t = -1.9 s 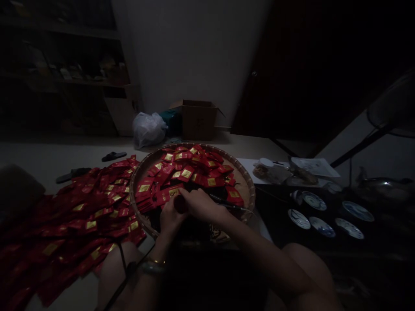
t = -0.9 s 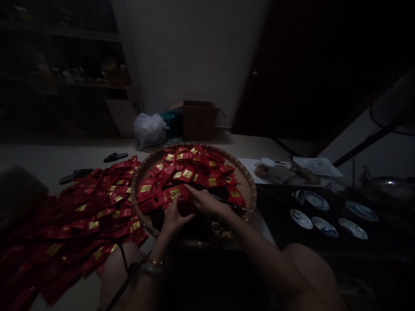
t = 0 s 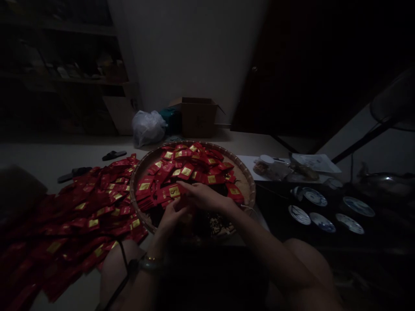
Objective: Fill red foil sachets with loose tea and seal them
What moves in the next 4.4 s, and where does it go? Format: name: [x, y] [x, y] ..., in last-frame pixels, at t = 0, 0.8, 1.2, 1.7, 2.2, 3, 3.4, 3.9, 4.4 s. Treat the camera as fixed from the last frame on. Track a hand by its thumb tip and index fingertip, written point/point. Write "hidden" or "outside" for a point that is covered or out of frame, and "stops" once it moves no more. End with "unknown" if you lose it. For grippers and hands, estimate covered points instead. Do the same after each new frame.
black handheld heat sealer: [232, 204] [232, 204] [232, 204] [232, 204] [232, 204] [220, 200] [212, 191] [198, 199] [199, 199]
left hand: [191, 206]/[191, 199] [183, 199]/[183, 196] [185, 205]/[184, 195] [181, 205]/[183, 205] [187, 204]/[187, 204] [196, 209]/[192, 206] [197, 211]/[193, 207] [198, 213]/[195, 207] [198, 213]/[196, 209]
right hand: [189, 198]/[176, 181] [189, 197]/[188, 197] [190, 204]/[186, 193] [188, 201]/[185, 201] [189, 201]/[187, 200] [218, 206]/[218, 192] [213, 201]/[210, 189] [199, 205]/[194, 197] [201, 208]/[195, 196]

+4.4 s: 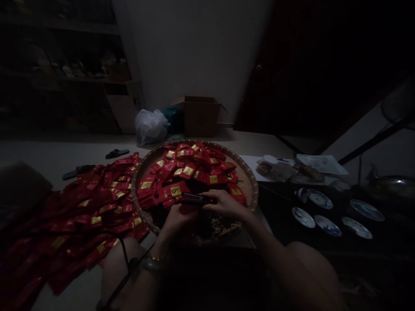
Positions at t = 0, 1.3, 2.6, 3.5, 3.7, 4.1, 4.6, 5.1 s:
red foil sachet: [189, 207] [189, 208] [187, 209] [211, 165] hidden hidden hidden hidden
black handheld heat sealer: [201, 200] [201, 201] [222, 194] [231, 199] stops
stack of flat red sachets: [171, 192] [171, 192] [171, 192] [171, 192] [170, 191] [179, 167] [198, 168] [205, 171]
left hand: [200, 213]/[198, 208] [199, 211]/[198, 204] [188, 200]/[189, 201] [155, 198]/[153, 192] [158, 199]/[153, 194] [160, 200]/[154, 196] stops
right hand: [202, 208]/[197, 196] [196, 208]/[194, 198] [219, 198]/[220, 188] [203, 161]/[202, 163] [182, 184]/[185, 184] [188, 171]/[189, 168] [196, 171]/[198, 163] [174, 199]/[171, 193]

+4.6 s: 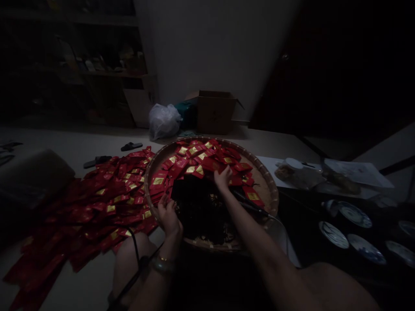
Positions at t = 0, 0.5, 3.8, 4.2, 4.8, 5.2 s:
stack of flat red sachets: [211, 167] [220, 169] stops
left hand: [171, 199]/[166, 195] [172, 200]/[167, 193] [186, 206]/[183, 198] [186, 206]/[185, 198] [221, 251]/[225, 241] [260, 307]/[249, 268]
right hand: [210, 170]/[212, 162] [186, 199]/[183, 191] unknown

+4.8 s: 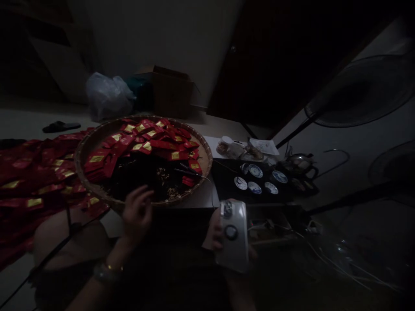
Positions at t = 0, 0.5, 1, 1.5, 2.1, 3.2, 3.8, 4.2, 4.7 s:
silver phone with ring holder: hidden [185, 225] hidden hidden hidden [226, 276] hidden hidden hidden
white smartphone: hidden [188, 225] [197, 254] [194, 277] [193, 287] hidden [292, 274] [230, 235] [185, 214]
left hand: [146, 198]/[150, 191] [168, 222]/[167, 205] [183, 228]/[191, 224] [200, 247]/[203, 246] [203, 248]/[196, 258] [228, 251]/[234, 258] unknown

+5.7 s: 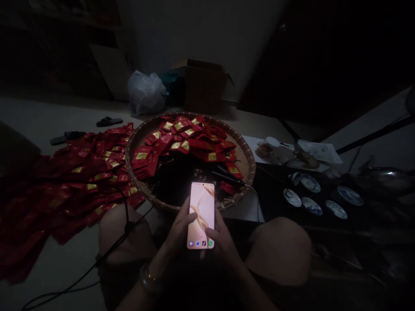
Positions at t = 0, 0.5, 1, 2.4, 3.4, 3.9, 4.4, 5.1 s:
white smartphone: [202, 216] [200, 215] [185, 206] [185, 207] [183, 210] [182, 209] [185, 211] [187, 214]
left hand: [197, 210]/[199, 194] [189, 217]/[191, 193] [168, 206]/[165, 190] [167, 208]/[167, 192] [170, 214]/[159, 198] [179, 210]/[160, 197] [171, 217]/[164, 198] [173, 221]/[164, 201]
right hand: [203, 228]/[203, 204] [205, 229]/[201, 202] [192, 225]/[191, 194] [187, 228]/[194, 193] [185, 230]/[191, 194] [186, 231]/[190, 194] [187, 231]/[193, 195] [190, 235]/[195, 197]

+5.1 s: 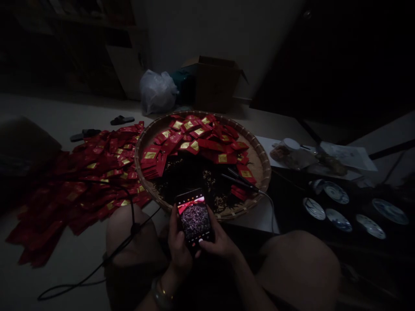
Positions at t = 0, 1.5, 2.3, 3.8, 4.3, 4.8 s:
right hand: [198, 245]/[204, 202] [197, 246]/[204, 201] [199, 248]/[202, 202] [200, 250]/[204, 201] [196, 250]/[208, 199] [199, 255]/[210, 201]

